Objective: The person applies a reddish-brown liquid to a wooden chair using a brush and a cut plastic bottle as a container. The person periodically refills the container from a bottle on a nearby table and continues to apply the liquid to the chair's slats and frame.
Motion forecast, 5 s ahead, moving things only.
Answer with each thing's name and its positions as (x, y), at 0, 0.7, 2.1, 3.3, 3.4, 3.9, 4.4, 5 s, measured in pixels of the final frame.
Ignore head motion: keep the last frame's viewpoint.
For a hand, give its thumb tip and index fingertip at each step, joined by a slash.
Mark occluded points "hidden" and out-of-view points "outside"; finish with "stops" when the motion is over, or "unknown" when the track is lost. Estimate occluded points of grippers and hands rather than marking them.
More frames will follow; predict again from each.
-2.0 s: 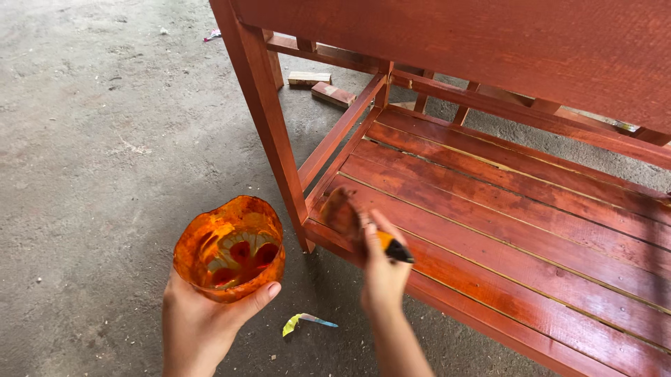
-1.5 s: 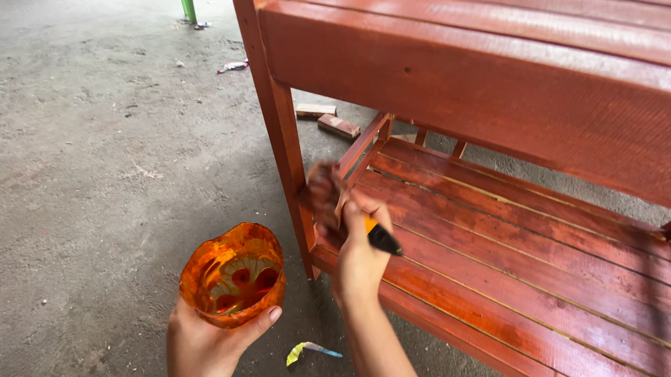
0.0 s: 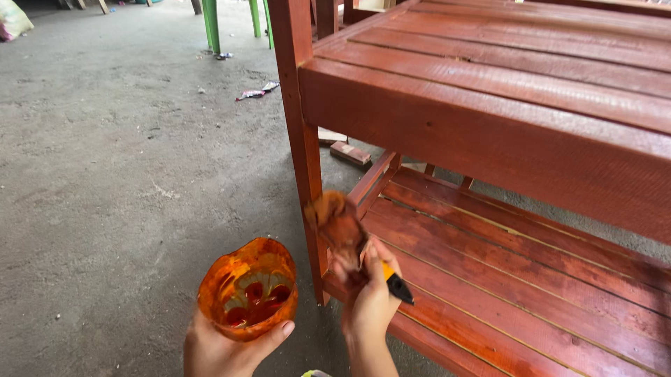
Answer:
orange-stained cut plastic bottle container: (247, 289) (271, 297) (292, 296) outside outside outside outside outside
cloth-wrapped brush with yellow and black handle: (356, 245) (373, 245) (384, 221) outside outside outside outside outside
left hand: (285, 321)/(249, 269) (308, 333)/(276, 275) (325, 332)/(294, 273) outside outside outside outside outside
right hand: (375, 252)/(373, 243) (375, 251)/(374, 241) (378, 230)/(376, 217) outside outside outside outside outside

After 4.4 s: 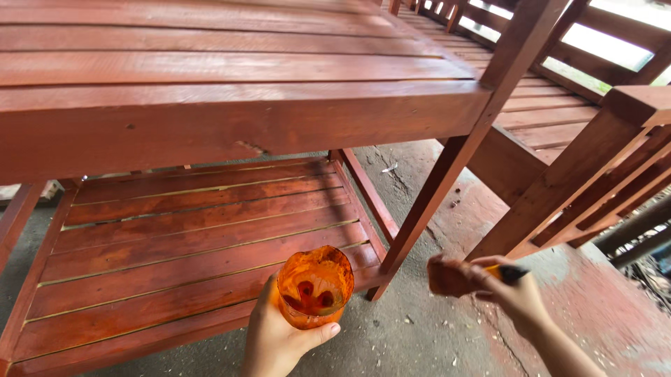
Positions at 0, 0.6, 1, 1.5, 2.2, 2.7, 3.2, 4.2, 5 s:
orange-stained cut plastic bottle container: (315, 287) (333, 260) (334, 253) (332, 256) (349, 252) (340, 258) (333, 261) (335, 260) (318, 271)
cloth-wrapped brush with yellow and black handle: (472, 275) (419, 196) (374, 177) (382, 213) (379, 185) (420, 218) (387, 228) (393, 240) (421, 250)
left hand: (338, 324)/(302, 264) (361, 291)/(323, 244) (360, 280)/(324, 237) (355, 279)/(320, 239) (370, 276)/(330, 234) (367, 279)/(339, 239) (358, 275)/(335, 247) (360, 279)/(338, 250) (350, 289)/(321, 261)
right hand: (476, 269)/(472, 263) (417, 196)/(416, 192) (387, 180)/(385, 173) (399, 194)/(394, 187) (388, 187)/(392, 176) (418, 224)/(418, 208) (383, 230)/(385, 225) (388, 244)/(387, 235) (412, 245)/(419, 243)

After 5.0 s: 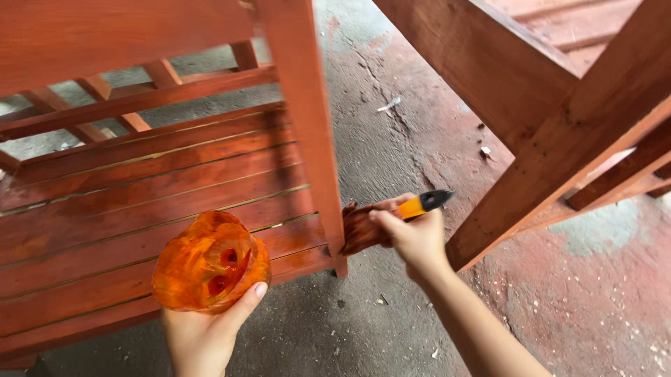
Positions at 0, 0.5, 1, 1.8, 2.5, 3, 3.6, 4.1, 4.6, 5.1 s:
orange-stained cut plastic bottle container: (211, 263) (147, 276) (40, 312) (9, 335) (21, 342) (166, 290) (114, 305) (58, 306) outside (3, 341)
cloth-wrapped brush with yellow and black handle: (388, 218) (458, 162) (207, 323) outside (370, 304) (158, 346) (330, 295) (171, 357) (118, 363) (142, 300)
left hand: (260, 283)/(221, 248) (191, 303)/(136, 267) (78, 333)/(18, 299) (63, 356)/(32, 323) (74, 366)/(30, 328) (192, 333)/(139, 271) (145, 337)/(100, 288) (96, 338)/(53, 300) (4, 355)/outside (41, 355)/outside
right hand: (374, 212)/(386, 208) (452, 197)/(450, 172) (213, 337)/(190, 325) (136, 372)/(122, 364) (358, 298)/(370, 285) outside/(179, 372) (325, 286)/(339, 272) (159, 351)/(172, 324) (92, 371)/(105, 336) (129, 318)/(148, 277)

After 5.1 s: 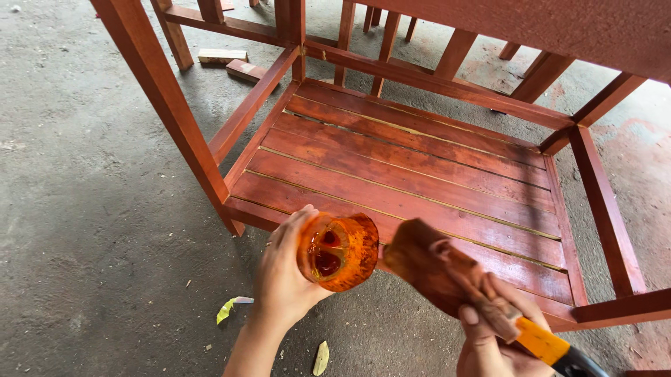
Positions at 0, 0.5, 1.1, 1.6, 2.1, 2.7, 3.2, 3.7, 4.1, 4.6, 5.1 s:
orange-stained cut plastic bottle container: (338, 251) (361, 265) (332, 245) (232, 220) (226, 213) (217, 215) (227, 213) (155, 213) (172, 210) (164, 211) (163, 206)
cloth-wrapped brush with yellow and black handle: (484, 298) (405, 281) (426, 297) (358, 301) (314, 273) (299, 259) (409, 305) (241, 234) (302, 272) (284, 255) (291, 271)
left hand: (346, 277)/(312, 211) (362, 279)/(339, 220) (344, 265)/(304, 212) (263, 245)/(197, 207) (262, 237)/(195, 201) (254, 238)/(186, 203) (261, 237)/(195, 200) (206, 229)/(134, 208) (219, 229)/(151, 205) (214, 227)/(146, 205) (213, 225)/(146, 205)
right hand: (466, 306)/(494, 281) (391, 291)/(385, 253) (411, 310)/(427, 271) (355, 308)/(364, 297) (315, 287)/(319, 265) (295, 253)/(300, 240) (421, 301)/(409, 285) (240, 242)/(243, 225) (300, 271)/(305, 260) (276, 248)/(293, 240) (288, 267)/(291, 252)

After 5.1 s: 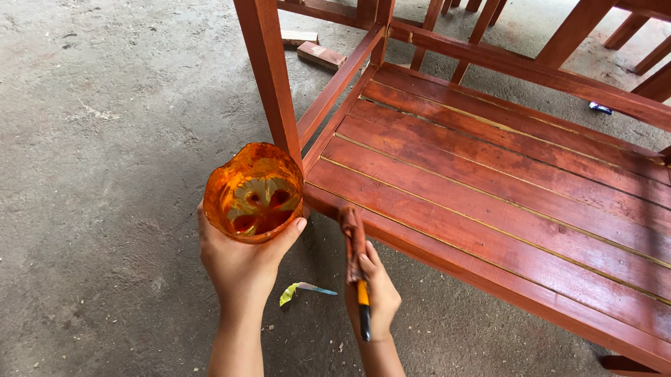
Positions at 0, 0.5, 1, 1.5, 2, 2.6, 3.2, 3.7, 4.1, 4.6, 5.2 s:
orange-stained cut plastic bottle container: (253, 193) (250, 194) (252, 195) (300, 197) (311, 200) (341, 203) (369, 204) (317, 207) (358, 211) (452, 242) (477, 250)
cloth-wrapped brush with yellow and black handle: (358, 267) (313, 247) (306, 249) (419, 303) (365, 287) (411, 299) (485, 354) (373, 263) (450, 311) outside outside
left hand: (298, 217)/(237, 190) (299, 217)/(238, 190) (301, 219)/(247, 189) (342, 227)/(285, 192) (352, 229)/(298, 197) (382, 236)/(325, 196) (407, 238)/(353, 191) (359, 234)/(310, 199) (397, 243)/(346, 200) (484, 284)/(438, 234) (510, 293)/(463, 232)
right hand: (355, 262)/(359, 248) (319, 250)/(311, 235) (313, 243)/(301, 228) (421, 304)/(422, 293) (366, 293)/(370, 279) (416, 298)/(411, 294) (483, 359)/(486, 342) (368, 266)/(376, 254) (443, 300)/(458, 299) outside (547, 369)/outside

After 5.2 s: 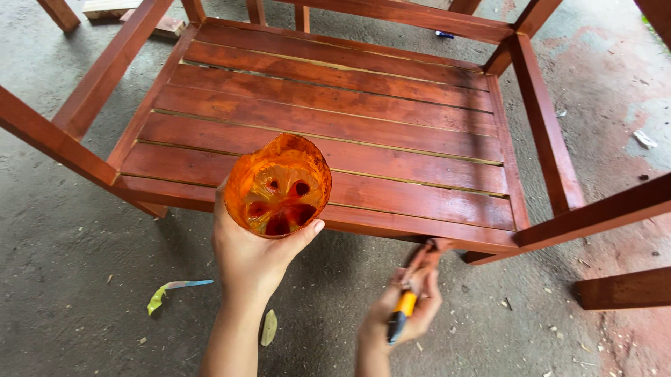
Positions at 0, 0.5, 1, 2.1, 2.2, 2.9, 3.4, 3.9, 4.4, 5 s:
orange-stained cut plastic bottle container: (278, 186) (213, 175) (172, 170) (332, 217) (330, 217) (330, 216) (322, 213) (317, 211) (329, 215) (326, 212)
cloth-wrapped brush with yellow and black handle: (414, 283) (265, 268) (244, 269) (442, 298) (436, 304) (501, 327) (507, 304) (594, 316) (516, 317) (529, 309)
left hand: (319, 219)/(261, 171) (259, 207)/(195, 172) (229, 203)/(174, 167) (368, 261)/(322, 205) (368, 262)/(323, 205) (370, 264)/(317, 201) (363, 261)/(309, 199) (356, 258)/(300, 196) (367, 262)/(317, 203) (363, 260)/(311, 201)
right hand: (402, 274)/(422, 274) (256, 257)/(280, 249) (243, 267)/(232, 237) (430, 295)/(448, 280) (428, 301)/(449, 286) (502, 320)/(518, 323) (511, 295)/(524, 299) (617, 325)/(609, 303) (522, 311)/(525, 316) (537, 298)/(538, 300)

